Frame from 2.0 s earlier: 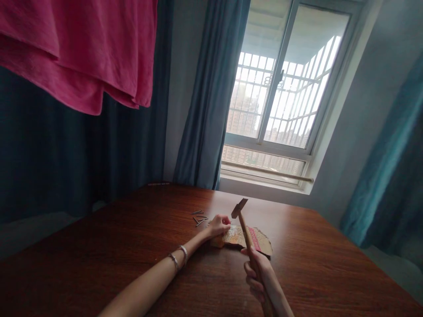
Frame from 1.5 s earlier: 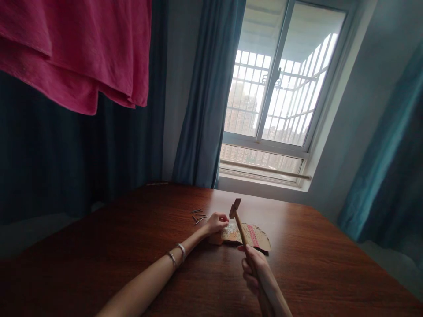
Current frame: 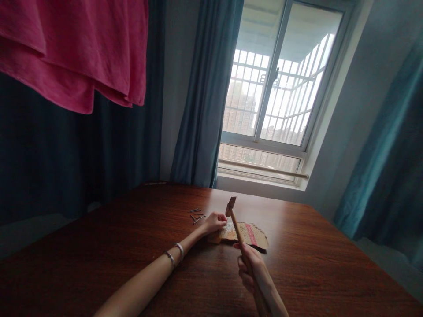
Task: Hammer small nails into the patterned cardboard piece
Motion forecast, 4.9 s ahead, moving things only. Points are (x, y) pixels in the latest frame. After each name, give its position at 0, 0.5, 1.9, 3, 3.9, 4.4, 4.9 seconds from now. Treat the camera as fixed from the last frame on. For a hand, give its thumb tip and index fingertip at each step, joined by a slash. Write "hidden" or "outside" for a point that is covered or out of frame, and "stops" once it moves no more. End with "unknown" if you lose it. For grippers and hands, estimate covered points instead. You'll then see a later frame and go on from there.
wooden-handled hammer: (239, 239) (239, 240) (239, 238) (239, 238) (239, 238) (266, 243) (281, 248)
right hand: (244, 242)/(236, 247) (244, 243)/(236, 247) (244, 240)/(236, 245) (244, 240)/(236, 244) (244, 240)/(236, 245) (261, 245)/(260, 243) (278, 251)/(276, 251)

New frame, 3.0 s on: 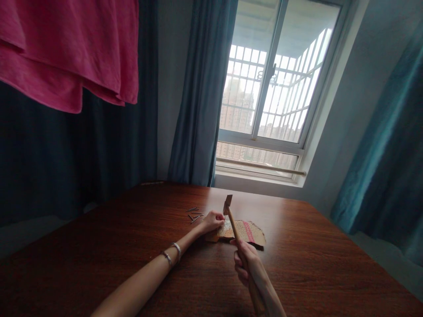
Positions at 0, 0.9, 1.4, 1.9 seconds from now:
wooden-handled hammer: (236, 237) (236, 236) (263, 241) (278, 245)
right hand: (240, 239)/(233, 243) (241, 239)/(233, 244) (258, 243)/(257, 241) (275, 248)/(274, 248)

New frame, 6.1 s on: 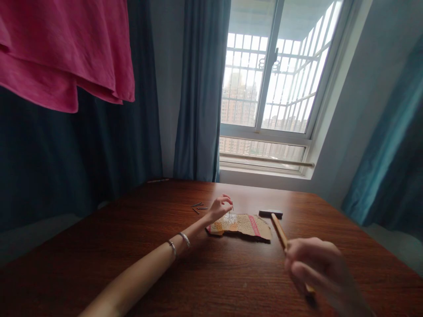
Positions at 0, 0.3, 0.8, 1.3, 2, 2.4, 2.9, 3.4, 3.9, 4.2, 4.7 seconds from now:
wooden-handled hammer: (285, 243) (285, 243) (285, 243) (285, 243) (285, 243) (285, 243) (288, 244) (268, 231) (254, 234) stops
small metal nail: (233, 208) (233, 210) (232, 211) (232, 216) stops
left hand: (232, 207)/(232, 206) (232, 207)/(233, 207) (231, 210)/(233, 209) (231, 214)/(232, 212) (231, 216)/(232, 214) stops

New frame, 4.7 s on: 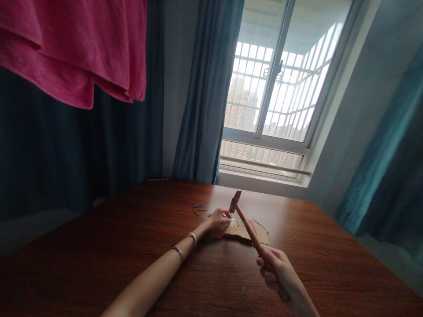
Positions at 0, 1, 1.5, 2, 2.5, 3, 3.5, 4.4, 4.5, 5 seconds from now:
wooden-handled hammer: (253, 237) (252, 238) (251, 236) (252, 237) (261, 238) (291, 250) (288, 250) (287, 254) stops
left hand: (230, 220)/(231, 219) (229, 221)/(231, 220) (229, 221)/(231, 220) (229, 221)/(231, 220) (229, 221)/(231, 221) (229, 221)/(231, 221) (229, 221)/(231, 221) (229, 223)/(233, 217) (229, 225)/(234, 218) (204, 207)/(207, 206)
right hand: (259, 246)/(258, 253) (258, 244)/(256, 252) (259, 244)/(256, 252) (259, 246)/(257, 253) (265, 250)/(262, 256) (294, 264)/(297, 261) (293, 265)/(294, 258) (293, 269)/(292, 267) (293, 269)/(292, 266) (292, 269)/(293, 261)

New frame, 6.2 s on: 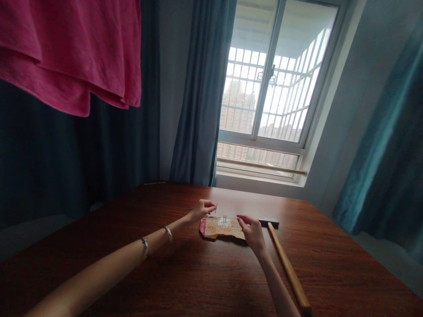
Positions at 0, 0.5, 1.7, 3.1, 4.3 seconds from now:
wooden-handled hammer: (282, 253) (282, 253) (282, 253) (280, 250) (252, 244)
small metal nail: (216, 208) (224, 213) (226, 218) stops
left hand: (217, 208)/(217, 209) (226, 214)/(226, 216) (221, 213)/(226, 209) (228, 218)/(228, 218) (228, 219)/(228, 219)
right hand: (239, 217)/(236, 216) (224, 210)/(221, 211) (229, 215)/(226, 215) (281, 249)/(283, 244) (260, 255)/(257, 244)

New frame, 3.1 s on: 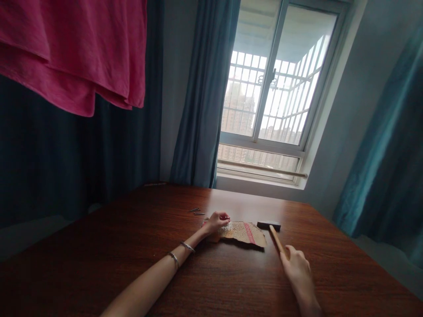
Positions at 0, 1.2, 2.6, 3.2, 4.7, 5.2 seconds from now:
wooden-handled hammer: (283, 254) (256, 247) (249, 246) (249, 246) (290, 254) (288, 254)
right hand: (284, 252)/(285, 247) (264, 258)/(260, 247) (255, 255)/(253, 245) (255, 255)/(253, 245) (297, 270)/(297, 264) (296, 272)/(296, 266)

